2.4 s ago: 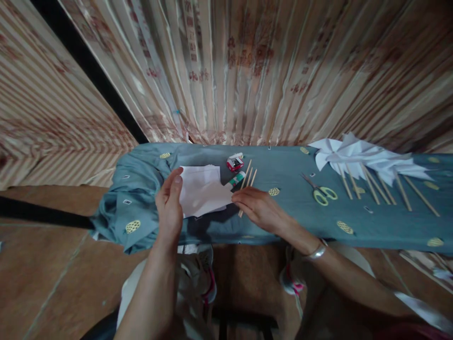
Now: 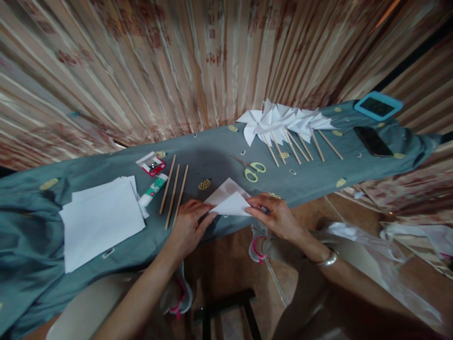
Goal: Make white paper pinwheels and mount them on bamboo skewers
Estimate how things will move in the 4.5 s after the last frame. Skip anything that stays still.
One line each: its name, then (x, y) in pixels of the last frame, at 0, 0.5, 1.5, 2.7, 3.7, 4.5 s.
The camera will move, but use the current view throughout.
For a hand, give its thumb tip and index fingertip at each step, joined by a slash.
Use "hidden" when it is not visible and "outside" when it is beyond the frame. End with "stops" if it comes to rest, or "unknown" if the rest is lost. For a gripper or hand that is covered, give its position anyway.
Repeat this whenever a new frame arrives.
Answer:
white square paper sheet: (229, 200) (229, 197) (227, 196) (227, 197) (220, 203) (216, 205)
left hand: (215, 213)/(218, 210) (215, 209)/(216, 193) (237, 234)/(235, 210) (238, 238)/(236, 212) (233, 247)/(232, 221) (232, 247)/(232, 224)
right hand: (247, 211)/(244, 205) (242, 191)/(238, 183) (244, 192)/(246, 186) (244, 196)/(228, 191) (222, 198)/(217, 198) (216, 200)/(211, 200)

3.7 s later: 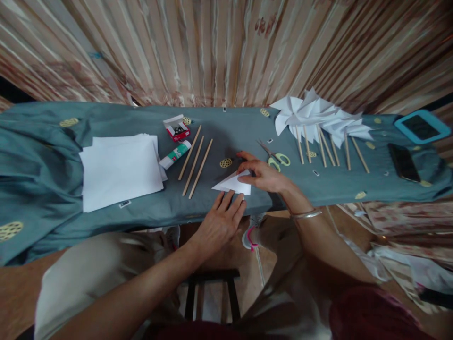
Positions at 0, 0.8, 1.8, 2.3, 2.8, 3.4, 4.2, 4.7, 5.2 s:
white square paper sheet: (236, 183) (233, 184) (232, 184) (235, 183) (243, 180) (248, 183) (250, 180) (251, 172) (244, 176)
left hand: (241, 227)/(246, 203) (241, 227)/(246, 206) (237, 223)/(241, 203) (237, 224)/(240, 199) (243, 217)/(247, 195) (227, 210)/(231, 194) (224, 200)/(225, 181) (230, 190)/(235, 170) (224, 184)/(233, 182)
right hand: (240, 179)/(235, 178) (234, 180)/(229, 179) (233, 180)/(228, 179) (242, 175)/(242, 177) (251, 193)/(255, 184) (272, 197)/(275, 188) (264, 190)/(260, 177) (268, 183)/(264, 185) (248, 219)/(246, 187)

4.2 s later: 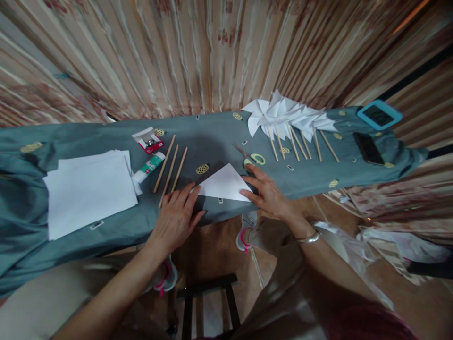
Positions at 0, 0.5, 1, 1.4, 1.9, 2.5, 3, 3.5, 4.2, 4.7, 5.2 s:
white square paper sheet: (226, 184) (224, 177) (218, 181) (210, 187) (210, 189) (217, 191) (213, 192) (207, 189) stops
left hand: (202, 208)/(201, 189) (205, 197)/(208, 177) (199, 192)/(208, 189) (185, 198)/(194, 189) (200, 205)/(208, 202) (212, 223)/(214, 215) (202, 219)/(207, 199) (210, 225)/(219, 207) (217, 228)/(220, 203) unknown
right hand: (241, 192)/(237, 180) (240, 186)/(238, 187) (226, 223)/(222, 192) (238, 215)/(227, 194) (233, 207)/(223, 202) (237, 201)/(232, 202) (224, 187)/(222, 187) (220, 180)/(216, 180) (220, 178)/(216, 178) stops

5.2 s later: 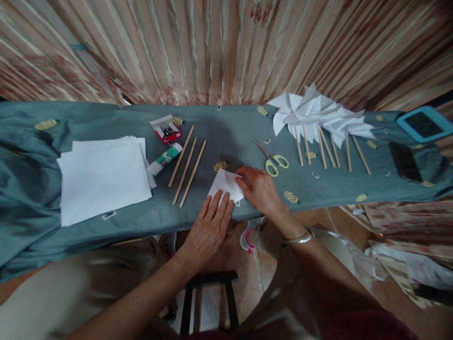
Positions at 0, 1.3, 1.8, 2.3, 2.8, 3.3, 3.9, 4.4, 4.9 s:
white square paper sheet: (226, 186) (231, 187) (226, 192) (227, 190) (223, 191) (227, 166) (228, 182) (232, 177) (225, 147)
left hand: (228, 228)/(233, 203) (218, 231)/(224, 206) (191, 244)/(202, 219) (189, 243)/(202, 219) (206, 223)/(207, 195) (210, 182)/(218, 182) (213, 181)/(216, 175) (214, 181)/(215, 161) (206, 155)/(204, 130)
right hand: (237, 177)/(235, 174) (246, 215)/(252, 189) (235, 222)/(241, 194) (252, 208)/(258, 186) (240, 186)/(236, 169) (247, 179)/(238, 179) (244, 203)/(235, 192) (254, 183)/(245, 178) (274, 170)/(271, 162)

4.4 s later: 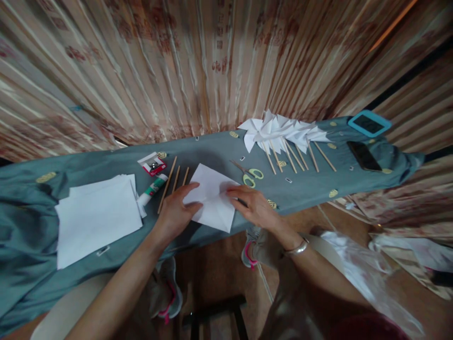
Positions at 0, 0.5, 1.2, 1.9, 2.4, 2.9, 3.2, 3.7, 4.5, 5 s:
white square paper sheet: (214, 196) (201, 174) (162, 152) (181, 160) (185, 162) stops
green-handled scissors: (248, 175) (247, 177) (232, 199) (224, 205) stops
left hand: (198, 202)/(198, 185) (187, 183)/(182, 163) (157, 167)/(139, 148) (172, 174)/(157, 154) (176, 176)/(161, 155) (175, 177)/(162, 155) (176, 176)/(164, 155) stops
right hand: (233, 199)/(226, 195) (252, 183)/(249, 176) (232, 203)/(224, 200) (224, 216)/(213, 205) (224, 215)/(213, 205) (223, 216)/(213, 206) (224, 216)/(213, 206) stops

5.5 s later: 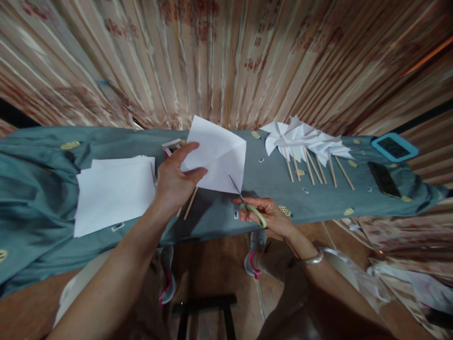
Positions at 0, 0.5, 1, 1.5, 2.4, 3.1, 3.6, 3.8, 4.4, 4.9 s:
white square paper sheet: (216, 157) (216, 155) (215, 155) (217, 148) (214, 151) (215, 155) (217, 157) (219, 158) (221, 160) (222, 161)
left hand: (204, 168)/(200, 144) (204, 166)/(198, 144) (204, 168)/(199, 143) (204, 158)/(184, 134) (227, 177)/(216, 165) (229, 180)/(221, 170) (230, 181)/(224, 173) (231, 183)/(224, 174) stops
right hand: (247, 216)/(233, 203) (246, 216)/(233, 203) (244, 216)/(234, 202) (244, 214)/(235, 200) (237, 214)/(228, 202) stops

